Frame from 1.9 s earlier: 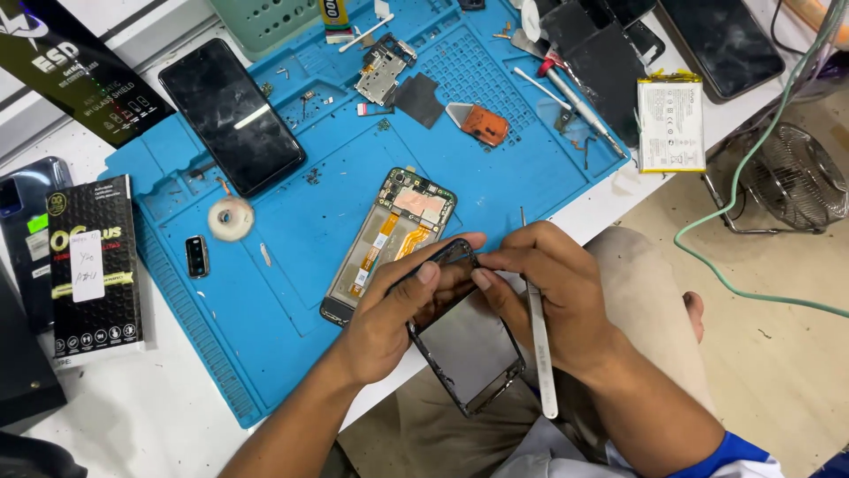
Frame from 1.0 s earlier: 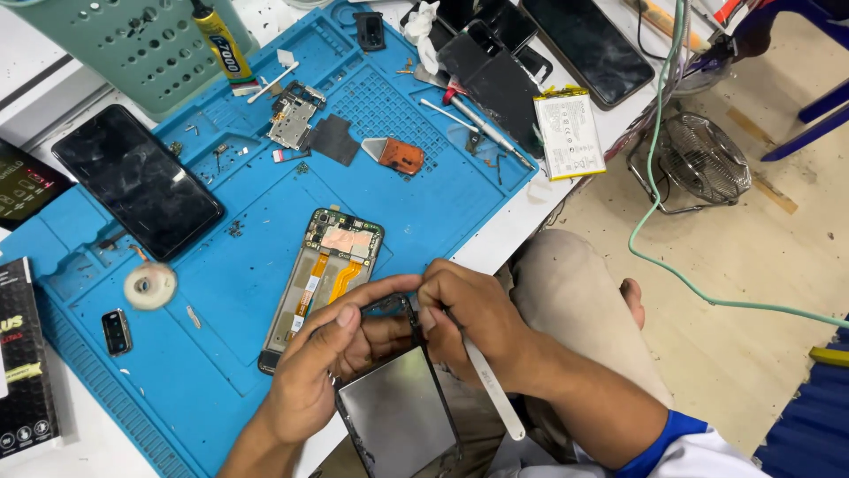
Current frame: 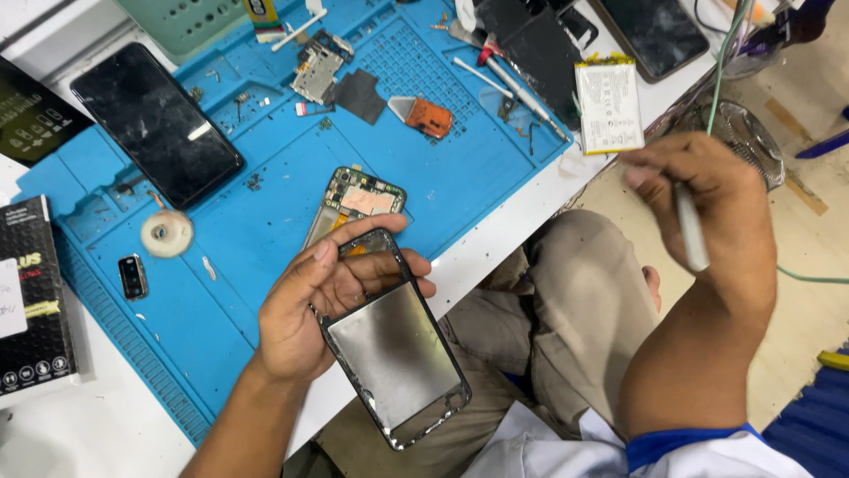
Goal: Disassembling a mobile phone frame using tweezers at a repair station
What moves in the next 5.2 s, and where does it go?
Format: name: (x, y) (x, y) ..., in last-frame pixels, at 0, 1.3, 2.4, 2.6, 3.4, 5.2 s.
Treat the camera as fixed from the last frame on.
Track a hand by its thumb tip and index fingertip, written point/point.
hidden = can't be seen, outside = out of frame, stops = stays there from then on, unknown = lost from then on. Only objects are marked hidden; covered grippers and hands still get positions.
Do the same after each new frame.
black phone frame: (387, 340) (414, 347) (428, 361) (430, 358) (410, 357) (404, 339)
metal tweezers: (687, 219) (481, 293) (448, 311) (443, 314) (479, 273) hidden
left hand: (329, 247)/(400, 221) (390, 276)/(435, 259) (427, 313)/(440, 319) (426, 322)/(458, 295) (402, 327)/(453, 256) (387, 290)/(433, 239)
right hand: (630, 171)/(622, 159) (430, 279)/(435, 278) (450, 288)/(453, 290) (444, 281)/(448, 278) (465, 278)/(465, 291) (498, 442)/(440, 415)

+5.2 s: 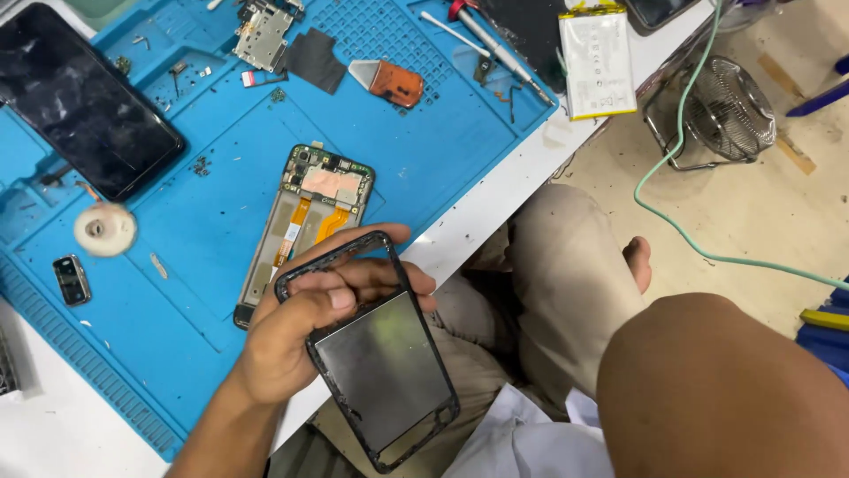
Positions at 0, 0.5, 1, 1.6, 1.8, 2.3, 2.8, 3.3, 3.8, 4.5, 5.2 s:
black phone frame: (369, 351) (354, 362) (325, 363) (324, 339) (338, 331) (360, 323) (370, 321) (373, 337) (369, 324) (371, 332) (391, 317)
metal tweezers: hidden hidden (586, 338) (476, 293) (463, 287) (456, 301) (454, 300) (471, 296) (471, 300) (464, 299) (483, 294)
left hand: (345, 299)/(401, 233) (330, 308)/(393, 238) (249, 302)/(363, 231) (258, 280)/(342, 212) (293, 277)/(341, 211) (329, 290)/(357, 216) (337, 296)/(379, 239) (347, 310)/(386, 241) (340, 291)/(313, 308) (352, 296)/(372, 304) (353, 290)/(360, 294)
right hand: outside/(388, 476) outside (591, 315)/(546, 275) (405, 260)/(421, 258) (394, 258)/(412, 256) (384, 264)/(415, 276) (380, 260)/(411, 276) (387, 258)/(414, 273) (390, 264)/(410, 273) (381, 267)/(408, 274) (402, 270)/(427, 269)

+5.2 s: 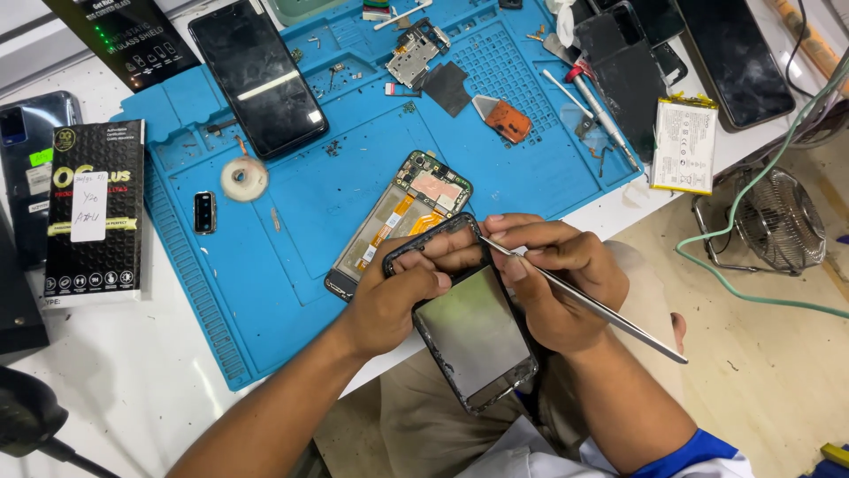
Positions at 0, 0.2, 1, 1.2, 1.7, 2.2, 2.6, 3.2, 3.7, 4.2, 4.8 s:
black phone frame: (462, 311) (460, 310) (461, 312) (466, 310) (468, 312) (465, 315) (463, 316) (472, 313) (461, 316) (462, 323) (479, 335)
metal tweezers: (580, 297) (583, 297) (576, 305) (571, 303) (564, 301) (583, 292) (577, 304) (570, 304) (596, 291) (582, 322) (562, 343)
left hand: (433, 278)/(439, 283) (437, 277)/(438, 283) (446, 273)/(449, 279) (451, 276)/(461, 282) (454, 285)/(486, 278) (461, 287)/(496, 264) (464, 280)/(486, 283) (465, 288)/(478, 302) (459, 291)/(503, 247) (470, 287)/(509, 268) (496, 289)/(524, 289)
right hand: (511, 262)/(533, 266) (513, 262)/(536, 267) (506, 263)/(529, 270) (500, 259)/(523, 269) (492, 257)/(515, 266) (512, 258)/(535, 265) (503, 262)/(527, 269) (494, 258)/(519, 267) (532, 255)/(549, 258) (498, 267)/(508, 232) (512, 252)/(516, 261)

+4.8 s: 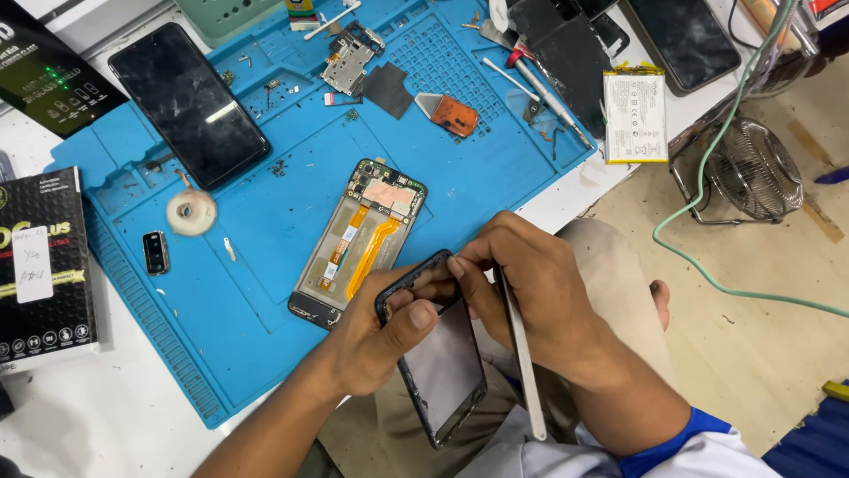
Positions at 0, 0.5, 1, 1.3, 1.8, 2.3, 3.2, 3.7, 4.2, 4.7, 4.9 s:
black phone frame: (432, 348) (417, 361) (419, 369) (410, 377) (404, 378) (410, 360) (413, 346) (428, 342) (424, 344) stops
metal tweezers: (520, 343) (565, 298) (592, 254) (604, 247) (682, 217) (693, 246) (525, 314) (513, 317) (513, 307) (522, 303) (524, 309)
left hand: (431, 305)/(476, 294) (395, 289)/(472, 308) (396, 287)/(478, 324) (395, 291)/(480, 318) (386, 282)/(468, 311) (345, 259)/(466, 260) (361, 248)/(441, 233) (379, 257)/(437, 230) (378, 255)/(438, 231) (371, 257)/(440, 230) (371, 255)/(440, 230)
right hand: (460, 257)/(466, 265) (470, 263)/(482, 286) (480, 266)/(481, 278) (492, 257)/(497, 274) (600, 217)/(599, 239) (603, 230)/(591, 219) (452, 273)/(474, 278) (451, 267)/(469, 279) (453, 268)/(462, 267) (467, 273)/(480, 268) (464, 273)/(476, 270)

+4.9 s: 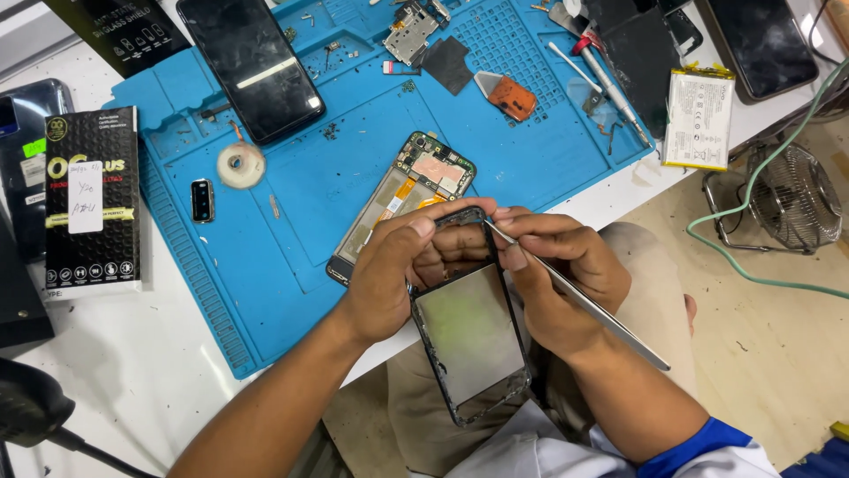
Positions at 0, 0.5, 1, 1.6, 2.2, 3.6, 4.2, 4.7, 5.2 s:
black phone frame: (464, 316) (467, 316) (471, 316) (466, 316) (466, 317) (469, 312) (470, 311) (450, 305) (466, 306)
metal tweezers: (574, 293) (569, 295) (570, 289) (575, 291) (575, 286) (584, 281) (595, 286) (634, 265) (685, 299)
left hand: (429, 219)/(495, 205) (437, 228)/(493, 213) (437, 224)/(494, 208) (431, 223)/(491, 209) (440, 231)/(492, 213) (439, 229)/(485, 207) (440, 229)/(472, 214) (416, 236)/(452, 229) (430, 241)/(471, 239)
right hand: (515, 251)/(528, 249) (505, 252)/(519, 251) (509, 248)/(523, 244) (510, 250)/(523, 248) (505, 252)/(519, 251) (509, 249)/(522, 243) (524, 245)/(535, 238) (570, 239)/(574, 231) (630, 240)/(589, 204)

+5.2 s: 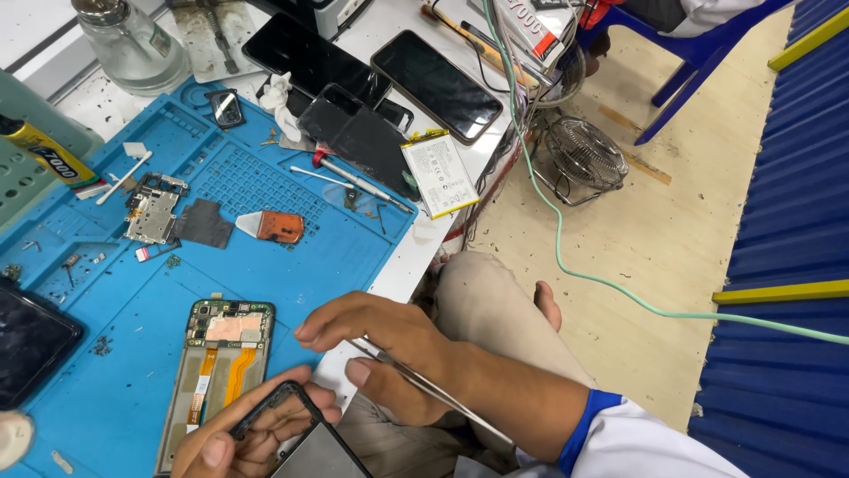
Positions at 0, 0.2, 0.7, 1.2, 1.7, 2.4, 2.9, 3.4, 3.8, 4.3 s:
black phone frame: (308, 451) (307, 452) (309, 451) outside outside outside outside outside outside outside
metal tweezers: (424, 385) (434, 372) (431, 353) (437, 360) (398, 407) (368, 448) (421, 410) (488, 348) (463, 369) (426, 397)
left hand: (224, 426)/(300, 371) (225, 427)/(298, 371) (222, 425)/(296, 370) (222, 429)/(307, 368) (199, 450)/(302, 372) (244, 440)/(312, 374) (229, 424)/(318, 373) (173, 441)/(309, 384) (167, 435)/(304, 366) (236, 418)/(327, 363)
right hand: (354, 365)/(317, 344) (372, 353)/(342, 337) (375, 333)/(351, 316) (379, 349)/(352, 319) (320, 384)/(310, 361) (303, 380)/(305, 379) (333, 357)/(347, 378) (384, 341)/(409, 338) (375, 400)/(364, 382) (337, 423)/(342, 423)

